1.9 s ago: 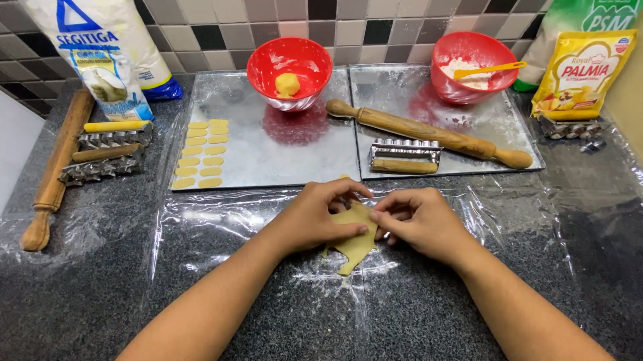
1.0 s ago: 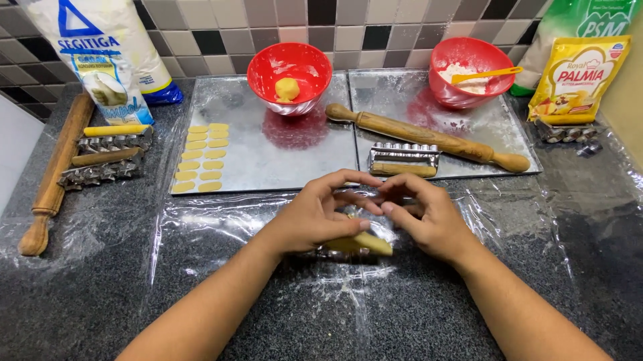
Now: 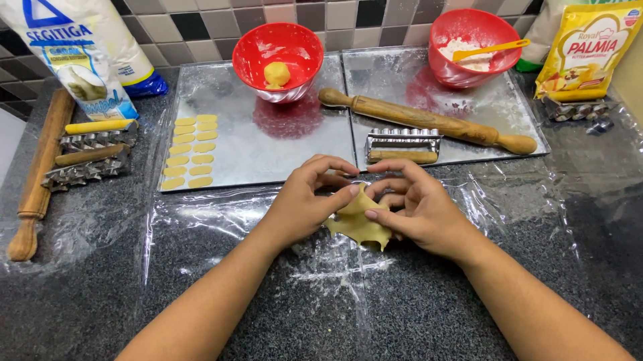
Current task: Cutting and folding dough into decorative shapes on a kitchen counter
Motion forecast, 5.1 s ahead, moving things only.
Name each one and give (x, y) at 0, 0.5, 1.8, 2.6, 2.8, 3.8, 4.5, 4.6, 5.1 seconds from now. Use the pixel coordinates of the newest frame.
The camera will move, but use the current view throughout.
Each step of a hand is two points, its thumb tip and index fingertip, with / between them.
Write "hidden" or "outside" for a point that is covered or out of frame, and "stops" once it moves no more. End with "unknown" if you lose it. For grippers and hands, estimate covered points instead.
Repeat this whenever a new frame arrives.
metal dough cutter with wooden handle: (403, 146) (403, 146) (407, 191) (403, 213) (403, 214) (398, 214) (412, 151) (405, 146) (406, 147)
left hand: (353, 190)/(355, 173) (356, 206)/(353, 193) (355, 204)/(355, 178) (370, 231)/(375, 204) (369, 231)/(375, 205) (365, 234)/(372, 207) (357, 211)/(365, 197) (361, 209)/(364, 197) (367, 216)/(364, 205)
right hand: (369, 214)/(370, 171) (372, 212)/(371, 184) (392, 193)/(389, 179) (393, 218)/(385, 203) (389, 218)/(383, 206) (383, 213)/(390, 213) (411, 164)/(409, 153) (396, 160)/(395, 151) (379, 197)/(381, 199)

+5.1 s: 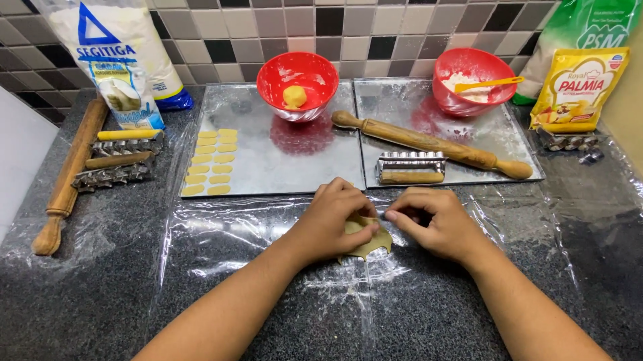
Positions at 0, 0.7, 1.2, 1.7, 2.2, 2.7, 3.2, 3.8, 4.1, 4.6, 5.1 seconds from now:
flat yellow dough sheet: (370, 238) (358, 236) (363, 235) (355, 223) (362, 233) (364, 238) (363, 239) (359, 234) stops
oval dough cutout: hidden (387, 221) (387, 222) (374, 219) (387, 207) (382, 208) (384, 201) (371, 205) (356, 192) (282, 186) (248, 188)
left hand: (374, 231)/(371, 220) (373, 214)/(373, 204) (376, 241)/(370, 237) (371, 223)/(362, 220) (373, 230)/(375, 212) (376, 217)/(374, 216) (370, 225)/(366, 222) (365, 204)/(361, 184) (351, 194)/(344, 171) (272, 184)/(260, 164) (238, 184)/(227, 169)
right hand: (386, 213)/(387, 215) (387, 226)/(388, 226) (385, 232)/(380, 223) (376, 219)/(373, 215) (387, 207)/(383, 204) (382, 212)/(378, 204) (385, 204)/(381, 195) (379, 208)/(380, 185) (379, 204)/(381, 183) (383, 205)/(384, 187) (384, 204)/(383, 191)

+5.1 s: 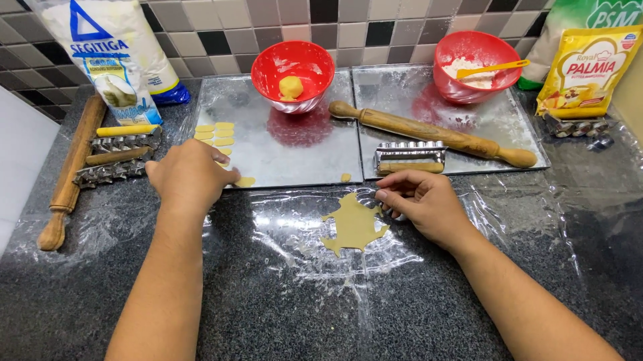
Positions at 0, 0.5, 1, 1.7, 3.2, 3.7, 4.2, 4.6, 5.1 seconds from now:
small dough scrap: (346, 178) (346, 178) (346, 178) hidden hidden (372, 189) (373, 192) (374, 193) (371, 184)
left hand: (235, 178)/(224, 163) (229, 157)/(214, 155) (345, 182)/(343, 163) (348, 183)/(348, 176) (375, 198)/(380, 176) (373, 195)/(371, 166) (370, 199)/(370, 157) (373, 197)/(373, 176) (368, 185)/(366, 163)
right hand: (380, 195)/(380, 182) (382, 192)/(380, 184) (376, 186)/(373, 182) (379, 223)/(380, 217) (379, 194)/(378, 180) (377, 189)/(377, 190) (376, 195)/(374, 184) (377, 195)/(375, 193) (371, 186)/(370, 183)

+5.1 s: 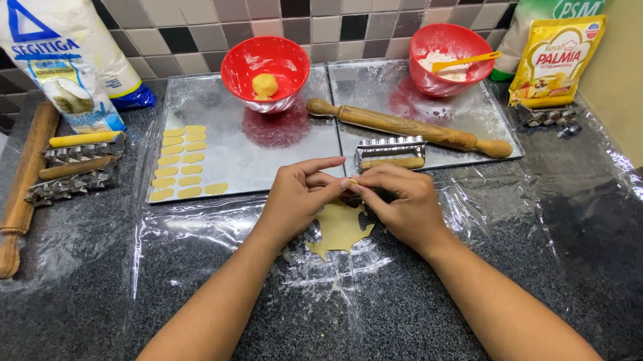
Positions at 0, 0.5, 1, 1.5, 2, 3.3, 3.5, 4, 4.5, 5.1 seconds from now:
small dough scrap: (352, 183) (341, 182) (337, 169) (340, 183) (340, 192) (359, 182) (355, 177) hidden hidden (338, 172)
left hand: (349, 184)/(346, 161) (345, 190)/(338, 159) (344, 174)/(346, 156) (345, 189)/(351, 180) (350, 202)/(350, 190) (354, 181)/(361, 213) (334, 165)/(338, 200) (348, 185)/(353, 173) (343, 175)/(344, 164) (321, 163)/(327, 144)
right hand: (352, 185)/(351, 182) (349, 198)/(339, 191) (360, 216)/(341, 175) (358, 189)/(352, 172) (359, 187)/(355, 172) (361, 183)/(352, 174) (363, 176)/(359, 170) (360, 183)/(359, 148) (363, 185)/(363, 143) (346, 213)/(341, 163)

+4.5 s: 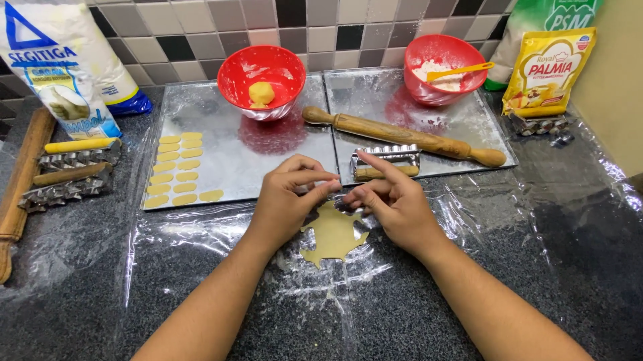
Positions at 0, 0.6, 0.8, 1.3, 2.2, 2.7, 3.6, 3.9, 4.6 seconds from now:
flat yellow dough sheet: (334, 233) (326, 236) (328, 234) (336, 255) (341, 234) (333, 231) stops
metal dough cutter with wooden handle: (387, 162) (387, 162) (387, 162) (387, 162) (380, 161) (372, 170) (373, 239) (372, 240) (369, 242)
left hand: (337, 183)/(338, 172) (315, 172)/(321, 153) (327, 182)/(334, 170) (344, 247)/(357, 208) (332, 207)/(349, 189) (331, 200)/(336, 167) (348, 236)/(356, 218) (348, 238)/(356, 219) (326, 211)/(342, 208)
right hand: (356, 193)/(357, 152) (340, 222)/(335, 171) (341, 218)/(343, 168) (351, 215)/(335, 189) (374, 176)/(368, 161) (370, 175)/(360, 159) (359, 227)/(357, 217) (358, 229)/(357, 221) (355, 226)/(364, 233)

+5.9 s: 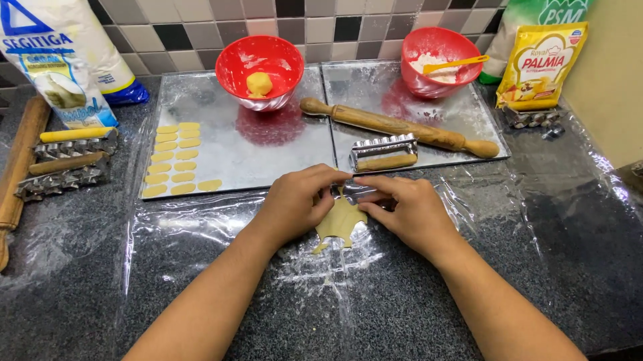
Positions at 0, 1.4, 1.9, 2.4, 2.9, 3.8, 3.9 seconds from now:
flat yellow dough sheet: (341, 220) (340, 201) (339, 201) (347, 192) (344, 199) (355, 204) (356, 202)
oval dough cutout: hidden (350, 181) (348, 179) (367, 180) (362, 175) (359, 188) (362, 193)
left hand: (327, 191)/(351, 177) (344, 182)/(341, 163) (344, 183)/(343, 163) (349, 191)/(350, 168) (354, 197)/(355, 186) (353, 195)/(358, 192) (353, 194)/(354, 192)
right hand: (362, 208)/(356, 183) (350, 199)/(357, 163) (355, 186)/(353, 182) (371, 172)/(369, 161) (359, 186)/(368, 157) (358, 190)/(357, 185) (362, 180)/(360, 178)

